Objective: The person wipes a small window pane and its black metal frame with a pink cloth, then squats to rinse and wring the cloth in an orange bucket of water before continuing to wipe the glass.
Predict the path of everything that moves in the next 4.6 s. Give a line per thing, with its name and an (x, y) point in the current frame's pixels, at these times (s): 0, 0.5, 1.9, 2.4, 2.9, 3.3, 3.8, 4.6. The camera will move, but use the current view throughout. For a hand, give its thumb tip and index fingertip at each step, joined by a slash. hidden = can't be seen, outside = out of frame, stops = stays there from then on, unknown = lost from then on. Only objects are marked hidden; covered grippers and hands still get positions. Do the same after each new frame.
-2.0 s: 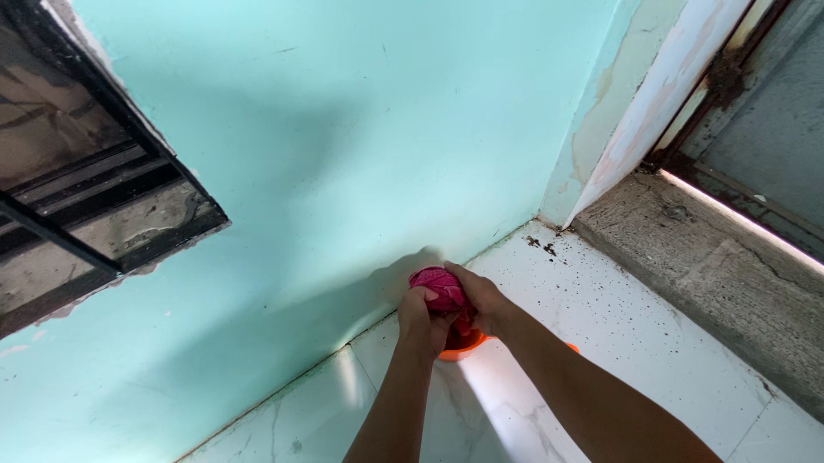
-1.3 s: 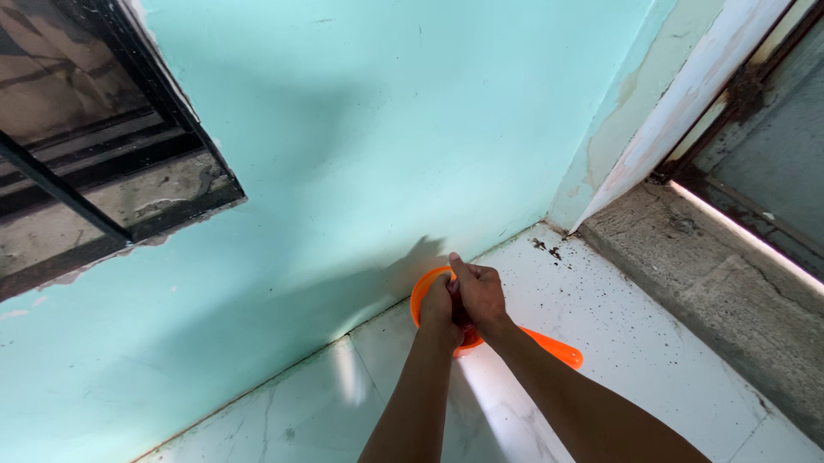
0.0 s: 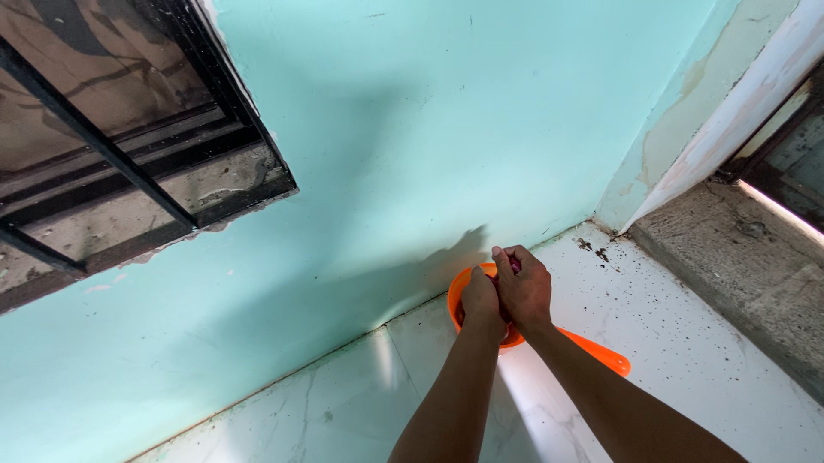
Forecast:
pink cloth: (507, 270) hidden (499, 284) (480, 307) (494, 313) (493, 300) (490, 304) (493, 279)
left hand: (474, 270)/(494, 279) (479, 271)/(496, 279) (479, 282)/(476, 278) (464, 304)/(464, 289) (469, 306)/(474, 298) (487, 300)/(482, 290) (476, 269)/(478, 270) (508, 306)/(500, 293)
right hand: (497, 247)/(499, 271) (502, 242)/(510, 288) (501, 271)/(505, 271) (488, 316)/(489, 315) (499, 292)/(503, 300) (492, 254)/(497, 276) (519, 289)/(520, 273) (504, 260)/(492, 264)

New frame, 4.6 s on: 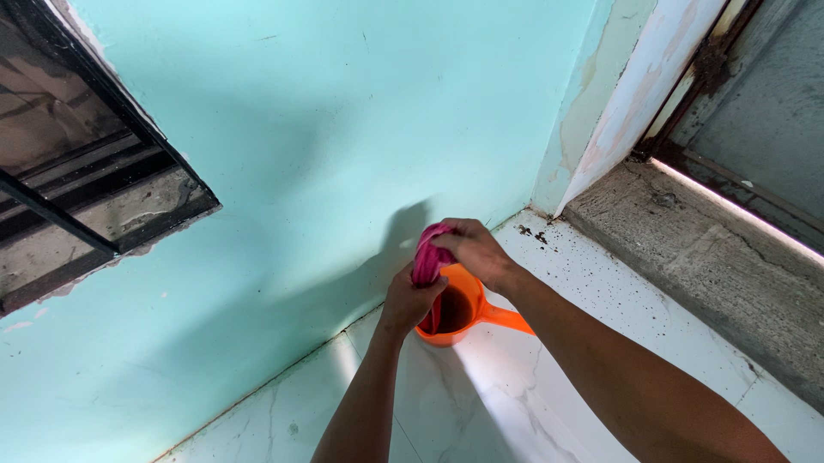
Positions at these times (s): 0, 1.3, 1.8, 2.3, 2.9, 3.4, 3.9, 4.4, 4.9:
pink cloth: (430, 257) (445, 258) (447, 255) (454, 250) (453, 247) (441, 262) hidden hidden hidden
left hand: (447, 279)/(440, 270) (424, 262)/(438, 264) (422, 262)/(442, 271) (424, 265)/(441, 274) (429, 266)/(439, 274) (417, 266)/(434, 268) (418, 261)/(434, 268) (423, 267)/(436, 274) (426, 269)/(437, 276)
right hand: (435, 238)/(427, 244) (427, 241)/(430, 256) (430, 236)/(438, 265) (438, 238)/(442, 262) (434, 244)/(442, 261) (429, 237)/(433, 252) (432, 228)/(441, 264) stops

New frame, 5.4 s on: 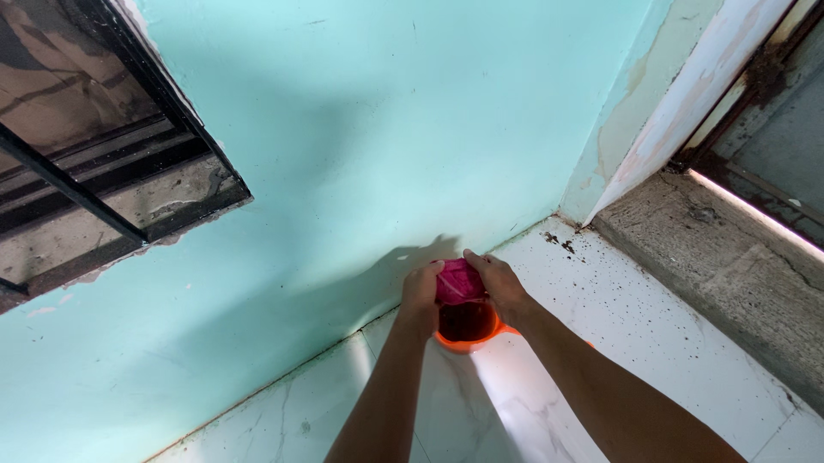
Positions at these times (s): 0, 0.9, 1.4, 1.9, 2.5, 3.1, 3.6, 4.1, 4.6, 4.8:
pink cloth: (458, 282) (453, 286) (450, 289) (460, 297) (445, 307) (449, 302) (448, 312) (448, 303) (442, 310) (439, 306)
left hand: (438, 259)/(450, 259) (446, 262)/(465, 273) (445, 284)/(422, 275) (426, 261)/(417, 258) (396, 248)/(382, 273) (372, 287)/(352, 280) (352, 280)/(341, 283) (356, 291)/(352, 290) (338, 295)/(341, 271) (344, 301)/(339, 273)
right hand: (469, 251)/(463, 264) (466, 236)/(460, 264) (462, 268)/(462, 267) (456, 272)/(461, 273) (497, 313)/(497, 295) (501, 261)/(498, 264) (520, 254)/(517, 255) (515, 269)/(516, 265) (523, 278)/(517, 269) (524, 265)/(518, 259)

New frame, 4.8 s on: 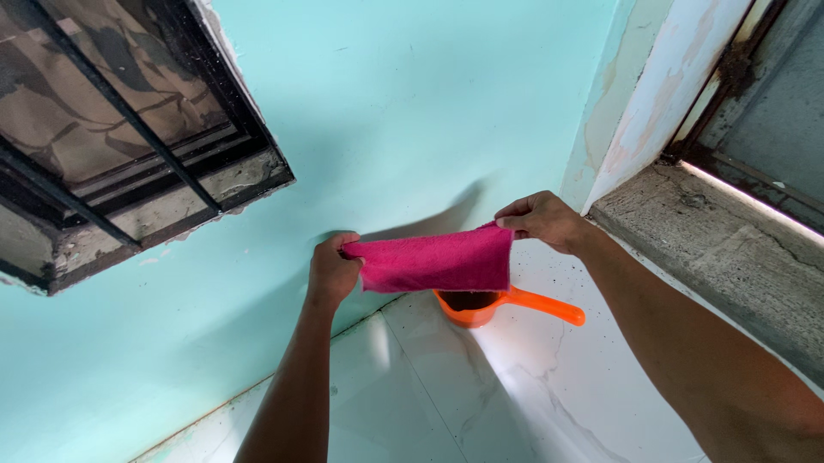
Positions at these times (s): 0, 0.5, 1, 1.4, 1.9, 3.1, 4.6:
pink cloth: (435, 261) (434, 267) (434, 279) (428, 264) (418, 253) outside outside
left hand: (361, 260)/(356, 239) (371, 248)/(367, 251) (426, 249)/(428, 246) (420, 240)/(418, 234) (383, 224)/(378, 215) outside outside
right hand: (499, 224)/(496, 222) (486, 232)/(497, 242) (430, 240)/(436, 249) (437, 233)/(432, 226) (445, 219)/(455, 226) outside outside

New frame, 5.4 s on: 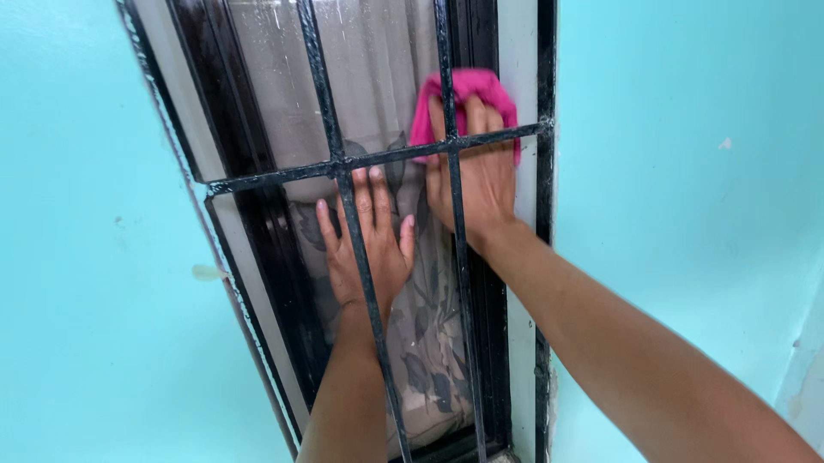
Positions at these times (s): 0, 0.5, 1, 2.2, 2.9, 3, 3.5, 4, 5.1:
pink cloth: (463, 105) (461, 68) (472, 204) (422, 131) (471, 19) (468, 11) (436, 159) (415, 121) (462, 8)
left hand: (409, 218)/(373, 170) (409, 218)/(375, 170) (407, 218)/(374, 173) (391, 213)/(363, 176) (393, 211)/(364, 176) (393, 210)/(364, 174) (391, 209)/(364, 174) (385, 207)/(357, 169) (371, 182)/(329, 131)
right hand: (437, 158)/(441, 101) (427, 122)/(446, 68) (445, 237)/(467, 191) (398, 178)/(396, 137) (451, 81)/(460, 11) (448, 69)/outside (419, 205)/(419, 151) (396, 183)/(390, 122) (437, 65)/(453, 3)

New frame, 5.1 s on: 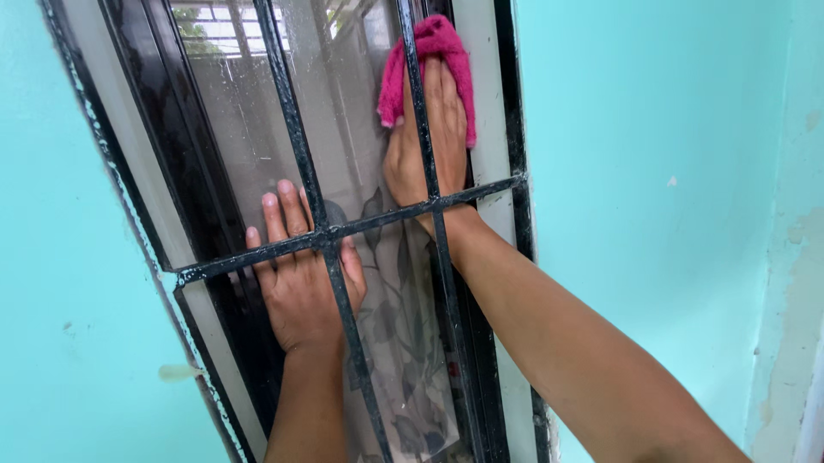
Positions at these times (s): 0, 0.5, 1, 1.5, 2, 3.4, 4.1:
pink cloth: (427, 67) (424, 190) (458, 233) (493, 282) (496, 174) (329, 226) (324, 252)
left hand: (344, 241)/(296, 191) (342, 237)/(296, 188) (346, 241)/(306, 192) (338, 245)/(293, 196) (298, 367)/(304, 327) (274, 308)/(249, 235) (264, 306)/(245, 237)
right hand: (406, 120)/(419, 62) (397, 246)/(400, 187) (437, 280)/(454, 225) (500, 278)/(494, 239) (501, 217)/(474, 162) (298, 278)/(275, 218) (345, 259)/(306, 212)

